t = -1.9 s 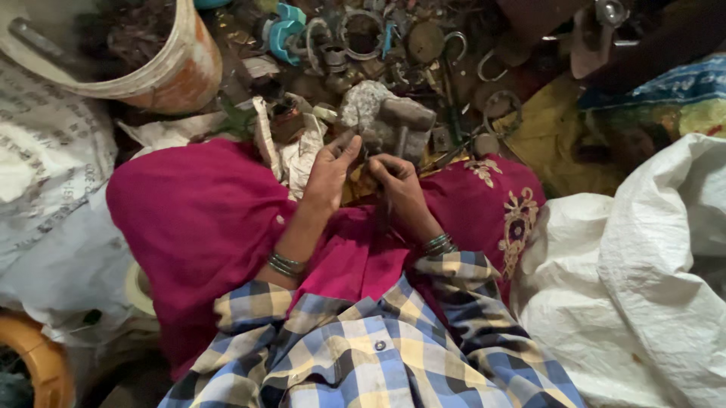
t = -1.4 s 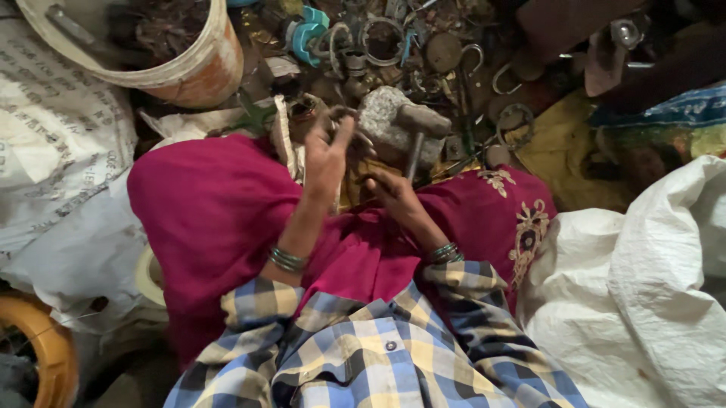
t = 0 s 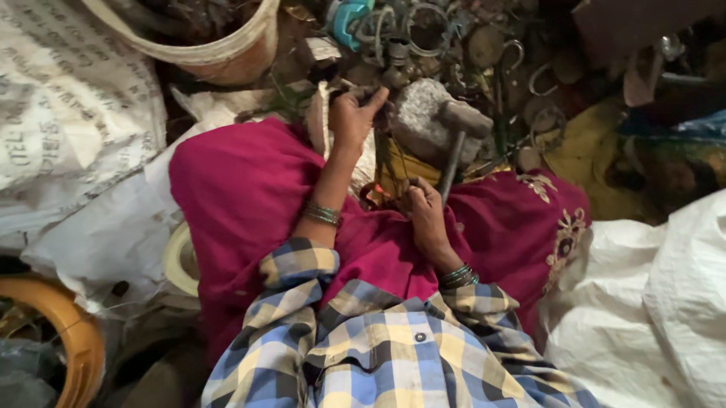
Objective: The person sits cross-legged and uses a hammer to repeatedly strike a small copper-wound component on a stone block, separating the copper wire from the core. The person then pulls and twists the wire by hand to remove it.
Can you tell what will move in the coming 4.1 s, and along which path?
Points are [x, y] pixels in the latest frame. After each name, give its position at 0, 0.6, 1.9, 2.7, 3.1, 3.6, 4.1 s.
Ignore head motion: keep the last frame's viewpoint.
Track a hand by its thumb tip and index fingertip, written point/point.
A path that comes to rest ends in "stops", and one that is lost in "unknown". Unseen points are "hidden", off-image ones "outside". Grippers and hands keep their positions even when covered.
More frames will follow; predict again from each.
copper wire coil: [375, 195] [380, 199] [454, 149] [404, 117] [405, 100] [437, 115] [448, 115]
left hand: [383, 92]/[386, 98] [363, 90]/[361, 92] [446, 147]/[453, 149] [401, 113]/[414, 114] [416, 105]/[421, 75] [424, 157]/[421, 147] [410, 117]/[409, 65]
right hand: [410, 188]/[406, 194] [403, 197]/[396, 201] [592, 96]/[586, 109] [430, 121]/[411, 124] [449, 130]/[444, 105] [469, 124]/[466, 115] [476, 124]/[472, 116]

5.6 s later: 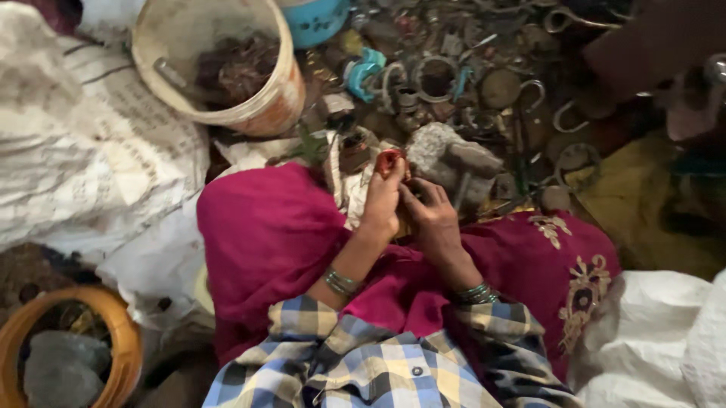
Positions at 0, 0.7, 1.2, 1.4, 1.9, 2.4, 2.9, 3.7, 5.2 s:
copper wire coil: [391, 164] [303, 94] [252, 77] [232, 71] stops
small dark metal core: hidden [464, 189] [552, 164] [549, 168] [629, 183] [610, 186] [560, 174] [550, 175] [643, 209]
left hand: [398, 161]/[403, 161] [268, 94]/[278, 85] [244, 34]/[209, 38] [360, 105]/[350, 96] [369, 151]/[362, 134] [375, 146]/[360, 142] [389, 195]/[387, 196] [321, 161]/[319, 162] [327, 200]/[329, 198]
right hand: [409, 207]/[398, 181] [455, 182]/[456, 172] [548, 161]/[546, 154] [546, 159]/[546, 152] [620, 175]/[630, 170] [610, 176]/[615, 172] [550, 169]/[550, 164] [540, 172]/[542, 163] [631, 204]/[640, 199]

